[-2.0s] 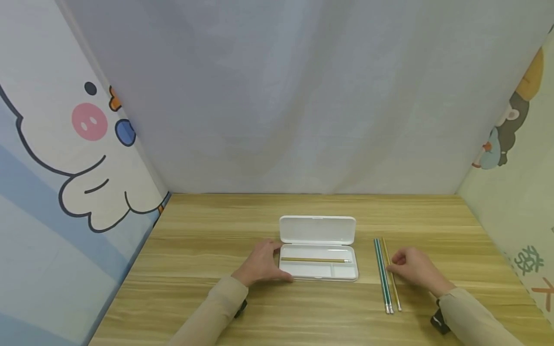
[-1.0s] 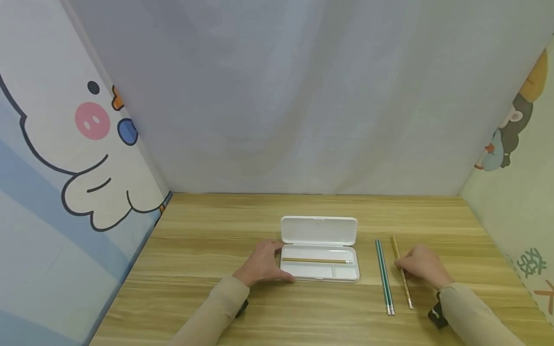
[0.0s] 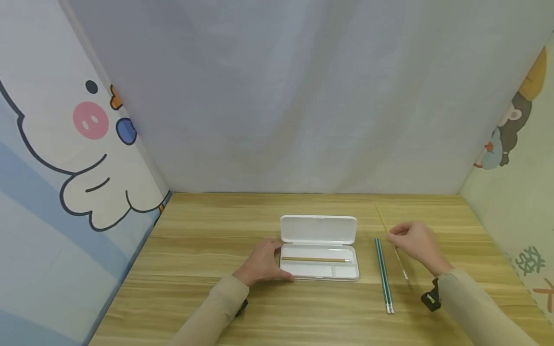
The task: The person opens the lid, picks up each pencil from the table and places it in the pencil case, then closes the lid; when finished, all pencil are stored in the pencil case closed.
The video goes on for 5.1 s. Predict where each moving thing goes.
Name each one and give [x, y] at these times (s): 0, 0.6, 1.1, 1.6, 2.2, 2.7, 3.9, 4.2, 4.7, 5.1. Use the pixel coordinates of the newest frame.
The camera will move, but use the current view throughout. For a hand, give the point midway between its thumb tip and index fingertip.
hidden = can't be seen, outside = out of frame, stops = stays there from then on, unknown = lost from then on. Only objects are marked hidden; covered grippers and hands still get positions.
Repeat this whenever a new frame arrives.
yellow pencil: [394, 243] [367, 240] [349, 242] [336, 245] [322, 252] [320, 252] [314, 256] stops
right hand: [379, 232] [354, 231] [339, 238] [328, 241] [315, 247] [311, 248] [308, 251] [307, 251] [309, 249] [316, 247]

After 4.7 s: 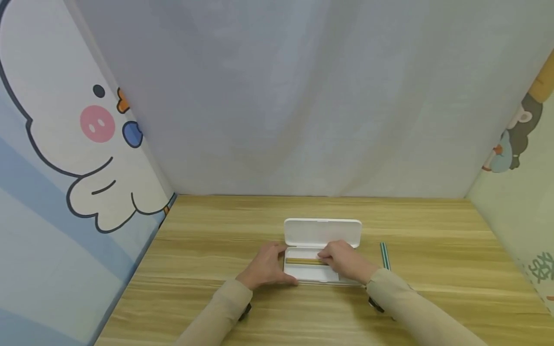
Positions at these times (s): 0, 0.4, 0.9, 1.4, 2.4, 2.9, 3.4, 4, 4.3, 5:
green pencil: [387, 257] [387, 257] [387, 257] [387, 257] [387, 257] [387, 257] [392, 281] [393, 282] [396, 282] [409, 280]
right hand: [313, 253] [320, 251] [334, 252] [343, 251] [366, 256] [375, 259] [378, 262] [380, 264] [383, 264] [398, 265]

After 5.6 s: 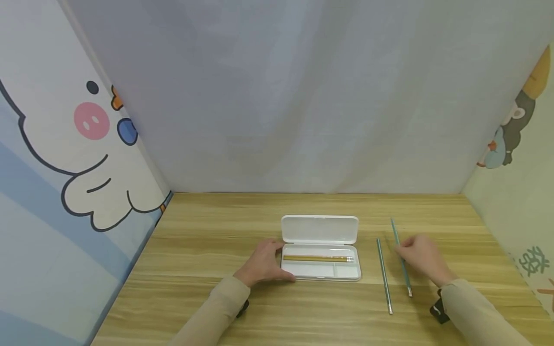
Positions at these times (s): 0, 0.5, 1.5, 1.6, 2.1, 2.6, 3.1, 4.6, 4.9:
green pencil: [401, 257] [390, 252] [351, 248] [347, 248] [333, 249] [323, 252] [318, 251] stops
right hand: [388, 247] [376, 239] [340, 243] [337, 243] [324, 245] [314, 247] [309, 247] [308, 248] [313, 246]

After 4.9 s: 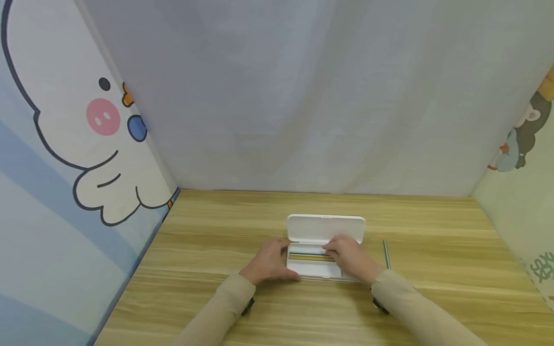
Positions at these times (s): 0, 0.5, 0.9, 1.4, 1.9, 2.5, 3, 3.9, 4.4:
green pencil: [387, 257] [387, 257] [387, 257] [387, 257] [387, 257] [390, 278] [394, 276] [388, 258] [380, 242]
right hand: [319, 246] [329, 249] [341, 251] [357, 250] [369, 254] [378, 260] [381, 262] [375, 247] [368, 231]

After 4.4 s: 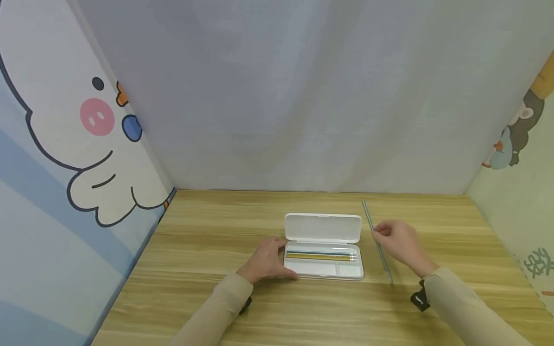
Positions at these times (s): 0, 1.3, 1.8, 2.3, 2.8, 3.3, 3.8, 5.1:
green pencil: [377, 240] [330, 245] [325, 246] [321, 249] stops
right hand: [365, 229] [320, 243] [315, 243] [310, 245] [310, 248] [313, 248] [311, 246] [329, 240]

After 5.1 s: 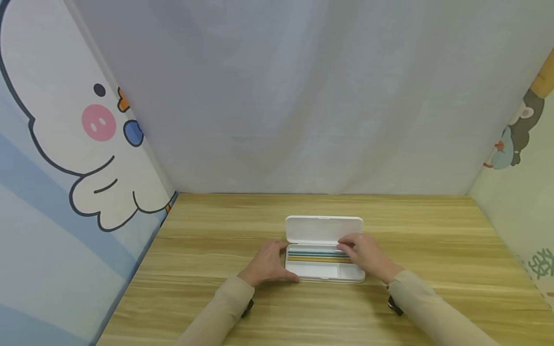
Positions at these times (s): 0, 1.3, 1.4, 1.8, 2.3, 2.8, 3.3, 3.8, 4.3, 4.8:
left hand: [294, 257] [293, 258] [293, 258] [293, 258] [293, 258] [288, 237] [287, 227] [286, 226] [286, 228] [287, 231]
right hand: [330, 242] [355, 222] [354, 222] [350, 226] [347, 227] [347, 226] [348, 226] [346, 227] [346, 229] [347, 232]

